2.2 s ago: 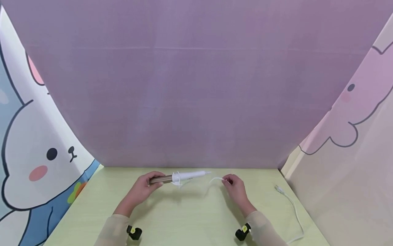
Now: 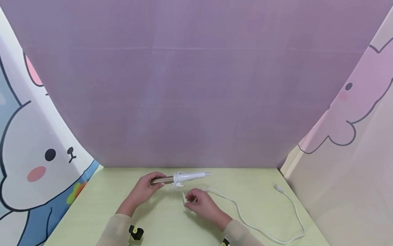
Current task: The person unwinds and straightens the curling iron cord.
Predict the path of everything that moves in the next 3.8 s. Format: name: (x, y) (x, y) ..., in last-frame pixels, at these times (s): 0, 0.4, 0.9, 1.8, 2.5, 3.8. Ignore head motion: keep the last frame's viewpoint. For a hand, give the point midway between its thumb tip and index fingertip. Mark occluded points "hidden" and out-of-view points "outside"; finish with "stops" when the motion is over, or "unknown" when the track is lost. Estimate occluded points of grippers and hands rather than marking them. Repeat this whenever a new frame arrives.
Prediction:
white curling iron with gold barrel: (179, 178) (180, 178) (179, 179) (178, 183) (159, 187) (130, 189)
white power cord: (226, 197) (226, 198) (227, 198) (212, 170) (227, 171) (238, 182)
left hand: (164, 181) (164, 181) (163, 182) (162, 185) (143, 189) (116, 193)
right hand: (184, 203) (185, 201) (186, 198) (203, 170) (224, 170) (244, 179)

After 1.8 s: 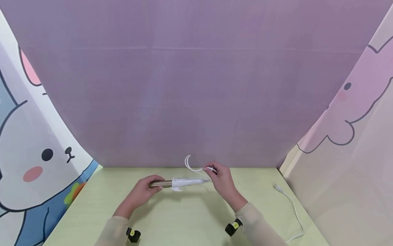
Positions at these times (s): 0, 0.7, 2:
white curling iron with gold barrel: (178, 183) (159, 187) (130, 189)
white power cord: (212, 169) (226, 171) (238, 181)
left hand: (162, 185) (142, 189) (115, 193)
right hand: (203, 169) (223, 169) (244, 179)

